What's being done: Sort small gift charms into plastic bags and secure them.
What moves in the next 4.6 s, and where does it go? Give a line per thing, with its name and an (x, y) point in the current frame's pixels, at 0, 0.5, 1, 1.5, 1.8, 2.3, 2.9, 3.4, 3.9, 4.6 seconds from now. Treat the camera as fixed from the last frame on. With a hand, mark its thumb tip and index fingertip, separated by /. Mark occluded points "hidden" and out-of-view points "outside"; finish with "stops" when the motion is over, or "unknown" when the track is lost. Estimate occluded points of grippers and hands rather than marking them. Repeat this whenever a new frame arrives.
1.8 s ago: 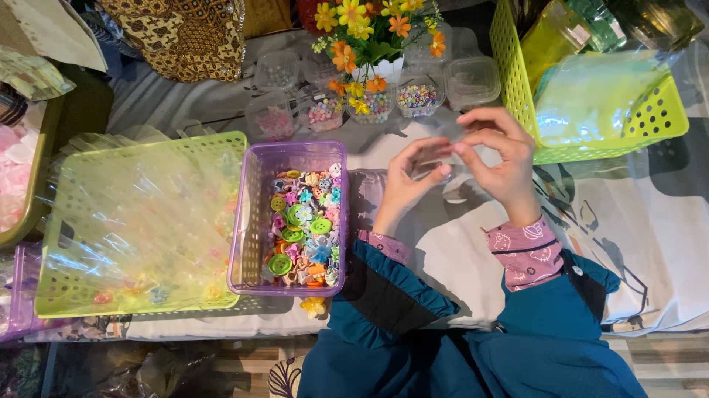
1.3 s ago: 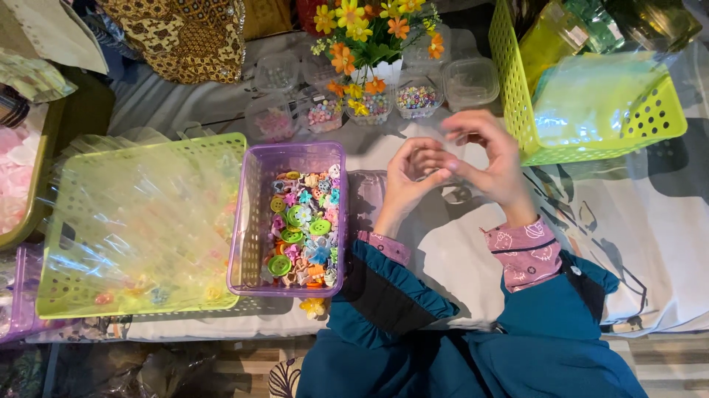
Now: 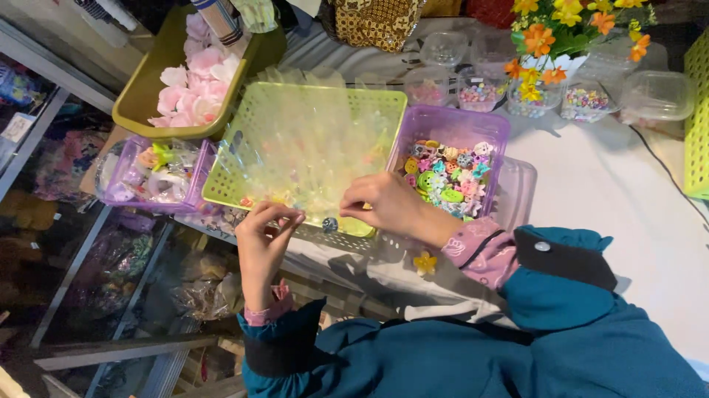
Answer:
clear plastic bag containing a dark round charm: (322, 201) (327, 189) (330, 191) (333, 192) (338, 196) (340, 194) (346, 195) (360, 204) stops
left hand: (302, 217)/(300, 212) (307, 204)/(307, 197) (306, 206)/(304, 200) (319, 218)/(314, 211) (320, 221)/(313, 215) (324, 220)/(323, 214) (327, 226)/(327, 220) (310, 228)/(310, 210) (417, 288)/(417, 252) outside
right hand: (343, 216)/(349, 209) (346, 218)/(351, 206) (349, 212)/(356, 208) (361, 230)/(363, 223) (367, 234)/(364, 226) (361, 233)/(364, 224) (360, 237)/(366, 226) (361, 237)/(378, 227) (649, 225)/(656, 216) outside

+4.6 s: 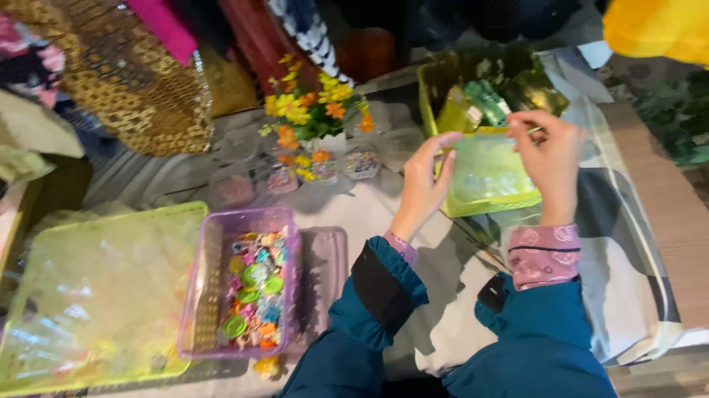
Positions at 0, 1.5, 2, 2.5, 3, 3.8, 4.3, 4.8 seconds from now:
small clear plastic bag: hidden hidden (494, 159) (487, 129) (476, 184) (360, 250) stops
left hand: (453, 154)/(458, 134) (493, 168)/(475, 120) (477, 163)/(472, 121) (452, 134)/(429, 110) (426, 217)/(388, 185) (230, 283)/(220, 273) (266, 230)/(254, 225) (245, 240)/(245, 232)
right hand: (514, 123)/(513, 117) (508, 168)/(512, 150) (511, 171)/(519, 148) (510, 167)/(523, 152) (491, 185)/(494, 133) (359, 260)/(338, 226) (346, 260)/(344, 233) (347, 256)/(345, 232)

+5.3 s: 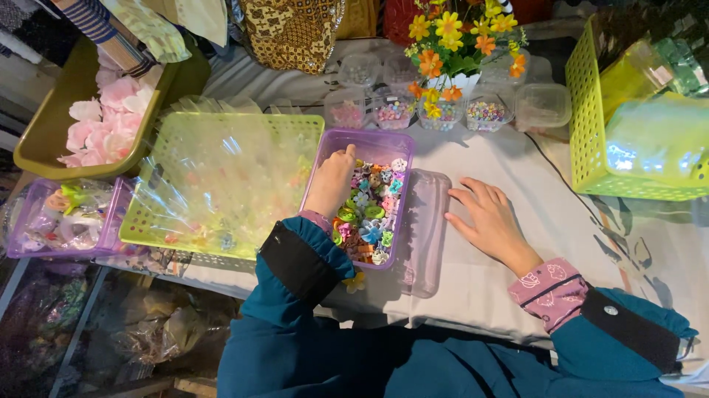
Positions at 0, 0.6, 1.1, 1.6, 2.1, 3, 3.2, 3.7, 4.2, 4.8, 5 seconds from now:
blue-grey patterned charm: hidden hidden hidden hidden hidden hidden hidden hidden hidden (367, 155) (410, 181)
left hand: (340, 172)/(349, 152) (345, 180)/(355, 163) (345, 180)/(353, 169) (344, 179)/(353, 164) (348, 180)/(352, 170) (380, 154)/(358, 177) (380, 152)/(358, 178) (380, 150)/(374, 177) (380, 152)/(359, 178) (382, 161)/(383, 145) (427, 193)/(431, 172)
right hand: (449, 218)/(451, 192) (448, 218)/(450, 194) (447, 219)/(448, 194) (447, 219)/(447, 193) (447, 218)/(447, 193) (446, 218)/(448, 193) (447, 218)/(448, 193) (446, 218)/(447, 193) (446, 219)/(447, 194) (464, 213)/(463, 192) (461, 214)/(462, 195)

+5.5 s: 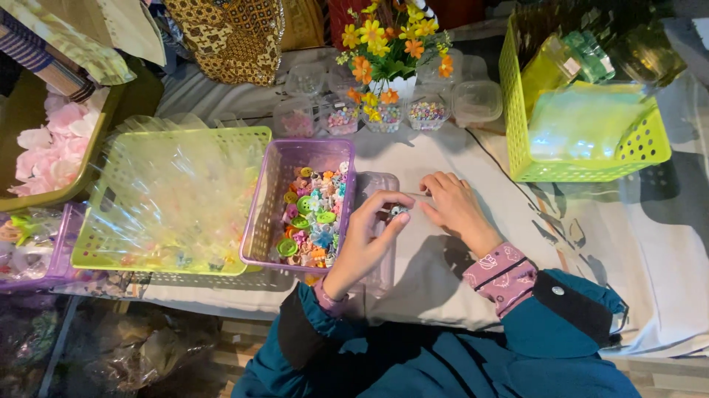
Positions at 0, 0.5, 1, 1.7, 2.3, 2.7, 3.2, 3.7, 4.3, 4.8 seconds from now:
small clear plastic bag: (427, 205) (429, 202) (429, 187) (433, 201) (434, 204) (427, 211) (432, 208) (434, 211) (434, 207) (426, 215)
blue-grey patterned charm: (397, 211) (443, 190) (415, 166) (435, 175) (440, 171) (449, 174) (446, 173) (444, 178) (455, 177) (438, 181)
left hand: (409, 219)/(411, 204) (437, 189)/(443, 177) (407, 167)/(405, 161) (426, 176)/(424, 173) (428, 189)/(424, 174) (429, 185)/(427, 181) (427, 182)/(420, 184) (422, 175)/(417, 183) (424, 177)/(422, 187) (428, 179)/(419, 190)
right hand: (423, 206)/(424, 187) (439, 195)/(430, 176) (444, 181)/(442, 178) (440, 185)/(441, 175) (444, 180)/(448, 171) (450, 177)/(458, 177) (449, 176)/(455, 177) (448, 179)/(451, 177) (450, 176)/(452, 170) (441, 187)/(439, 177)

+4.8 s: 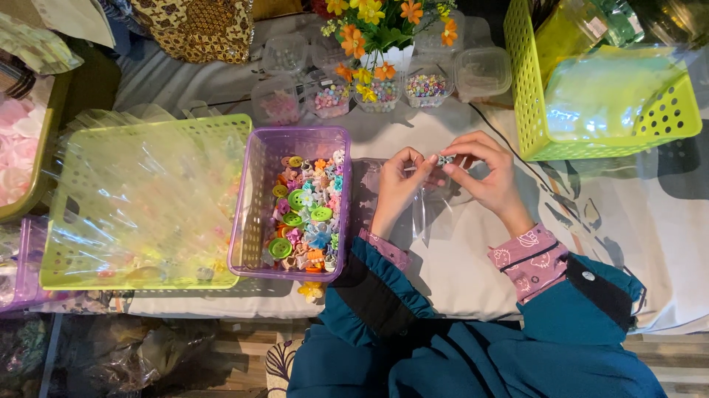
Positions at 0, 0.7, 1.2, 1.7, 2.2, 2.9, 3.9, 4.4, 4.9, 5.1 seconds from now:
small clear plastic bag: (432, 197) (435, 199) (449, 188) (461, 179) (465, 179) (468, 172) (455, 176) (467, 174) stops
left hand: (432, 157)/(423, 169) (436, 159)/(424, 172) (456, 187)/(452, 169) (450, 185)/(448, 184) (453, 189)/(442, 190) (453, 195)/(443, 193) (453, 188)/(424, 191) (449, 217)/(423, 185) (371, 222)/(333, 180) (376, 225)/(332, 175)
right hand: (449, 166)/(446, 155) (437, 188)/(444, 176) (448, 169)/(446, 162) (464, 163)/(463, 160) (476, 167)/(471, 167) (476, 161)/(475, 158) (464, 157)/(468, 153) (472, 155)/(471, 156) (478, 152)/(476, 156) (479, 151)/(477, 156)

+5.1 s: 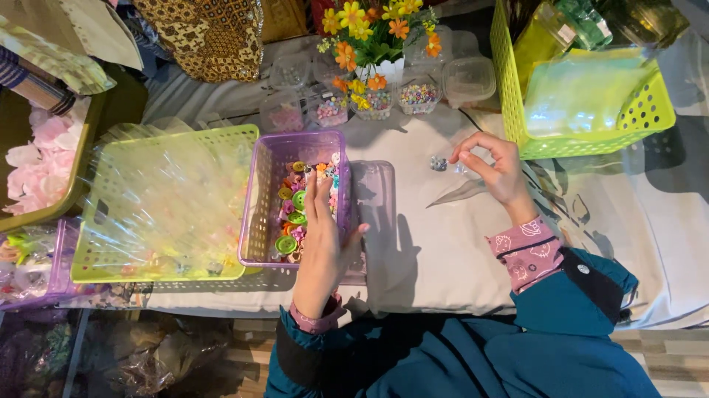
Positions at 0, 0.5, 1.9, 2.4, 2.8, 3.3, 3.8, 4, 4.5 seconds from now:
small clear plastic bag: (458, 177) (460, 180) (430, 196) (435, 201) (430, 194) (414, 193) (431, 191) stops
blue-grey patterned charm: (438, 164) (438, 164) (438, 164) (438, 164) (438, 164) (434, 167) (457, 143) (448, 154) (443, 165)
left hand: (366, 224)/(325, 179) (388, 232)/(349, 184) (440, 193)/(447, 160) (446, 206)/(453, 179) (443, 201)/(447, 179) (414, 168)/(415, 152) (436, 196)/(445, 175) (437, 194)/(447, 177) (438, 193)/(450, 179)
right hand: (462, 155)/(461, 160) (463, 154)/(463, 159) (445, 176)/(440, 175) (448, 197)/(444, 193) (448, 182)/(445, 176) (439, 173)/(433, 157) (465, 146)/(466, 133) (459, 155)/(456, 144) (471, 153)/(451, 154)

